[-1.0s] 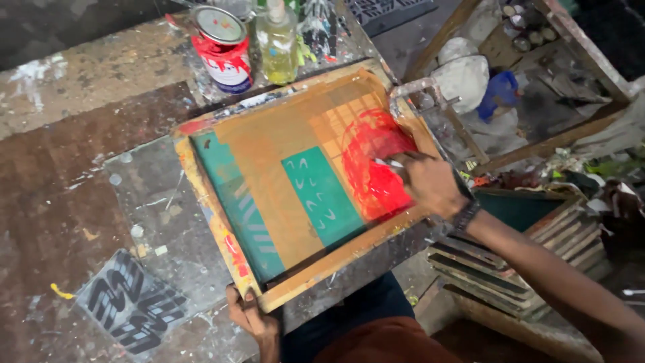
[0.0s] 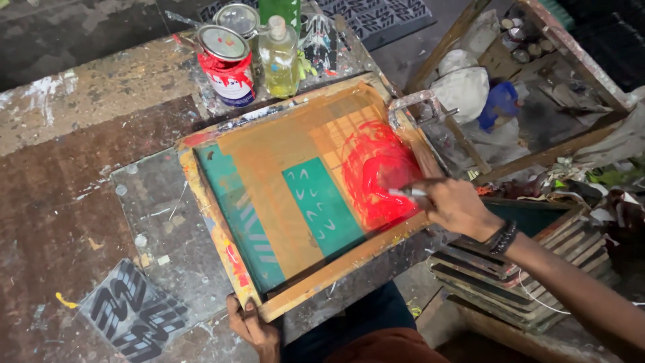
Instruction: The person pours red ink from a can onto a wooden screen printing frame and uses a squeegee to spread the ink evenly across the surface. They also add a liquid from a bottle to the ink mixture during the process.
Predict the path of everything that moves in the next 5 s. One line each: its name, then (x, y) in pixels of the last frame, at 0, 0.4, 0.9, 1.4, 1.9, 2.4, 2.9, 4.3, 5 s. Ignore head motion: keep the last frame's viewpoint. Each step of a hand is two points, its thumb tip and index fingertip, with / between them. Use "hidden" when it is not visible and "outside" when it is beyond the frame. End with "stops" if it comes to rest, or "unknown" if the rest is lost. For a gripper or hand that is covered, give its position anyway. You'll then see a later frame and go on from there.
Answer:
small ink-covered squeegee: (405, 188) (402, 157) (415, 169) (386, 136) (392, 153) (401, 181) (388, 178) (399, 174) (387, 186)
right hand: (427, 210)/(407, 189) (417, 172)/(405, 156) (410, 178)/(418, 172) (389, 142)/(396, 138) (407, 168)/(389, 152) (411, 190)/(413, 181) (392, 197)/(401, 192) (399, 186)/(397, 173) (392, 203)/(375, 185)

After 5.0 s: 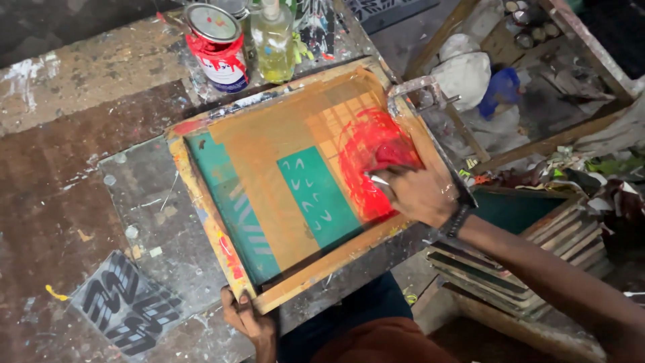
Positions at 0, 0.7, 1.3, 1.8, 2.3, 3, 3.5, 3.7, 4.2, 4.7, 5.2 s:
small ink-covered squeegee: (388, 171) (394, 171) (400, 174) (396, 146) (400, 178) (387, 154) (394, 197) (384, 169) (389, 180) (382, 166) (384, 172)
right hand: (393, 189)/(375, 171) (406, 190)/(390, 175) (421, 201)/(405, 179) (408, 161)/(396, 144) (424, 205)/(401, 183) (391, 172)/(373, 158) (410, 216)/(387, 202) (394, 190)/(377, 174) (402, 201)/(375, 181) (394, 191)/(372, 173) (403, 196)/(384, 177)

